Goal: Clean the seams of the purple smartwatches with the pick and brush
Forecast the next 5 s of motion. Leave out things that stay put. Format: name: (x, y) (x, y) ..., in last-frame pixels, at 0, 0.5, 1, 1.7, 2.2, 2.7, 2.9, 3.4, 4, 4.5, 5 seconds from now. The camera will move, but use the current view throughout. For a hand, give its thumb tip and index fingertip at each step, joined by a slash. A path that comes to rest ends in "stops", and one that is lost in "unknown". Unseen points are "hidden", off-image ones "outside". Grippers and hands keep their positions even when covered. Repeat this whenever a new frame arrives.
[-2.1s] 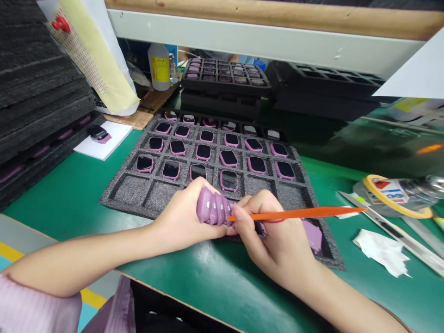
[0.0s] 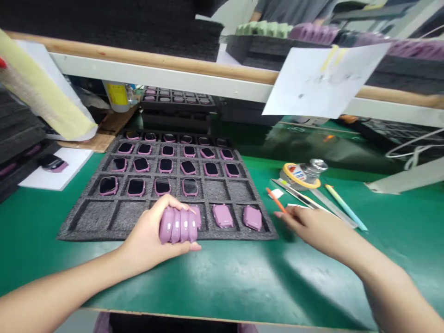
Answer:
orange plastic pick: (279, 204) (277, 213) (277, 213) (277, 213) (277, 213) (277, 213) (277, 213) (277, 213) hidden hidden hidden
white and yellow toothbrush: (305, 198) (306, 195) (319, 195) (239, 202) (211, 188) (205, 204) (228, 178) (209, 191) (222, 179) (228, 178) (211, 193)
left hand: (199, 246)/(182, 214) (197, 242)/(183, 212) (197, 246)/(182, 213) (200, 251)/(185, 214) (200, 255)/(182, 217) (202, 255)/(185, 218) (203, 252)/(182, 219) (203, 246)/(182, 217) stops
right hand: (275, 209)/(294, 226) (314, 196)/(310, 201) (312, 193)/(318, 198) (227, 194)/(236, 211) (201, 189)/(212, 203) (199, 193)/(207, 207) (203, 184)/(213, 198) (197, 192)/(210, 204) (204, 181)/(215, 193) (218, 169)/(233, 190) (205, 190)/(216, 203)

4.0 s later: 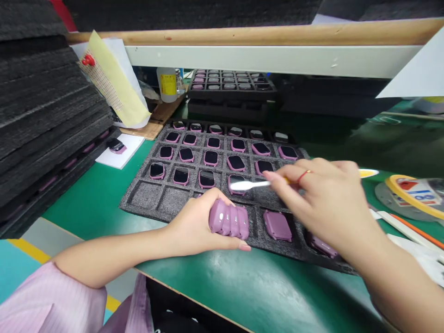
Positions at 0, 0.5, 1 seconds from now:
white and yellow toothbrush: (302, 179) (310, 180) (287, 195)
right hand: (266, 179)/(274, 195) (287, 167)/(303, 196) (267, 189)/(276, 207)

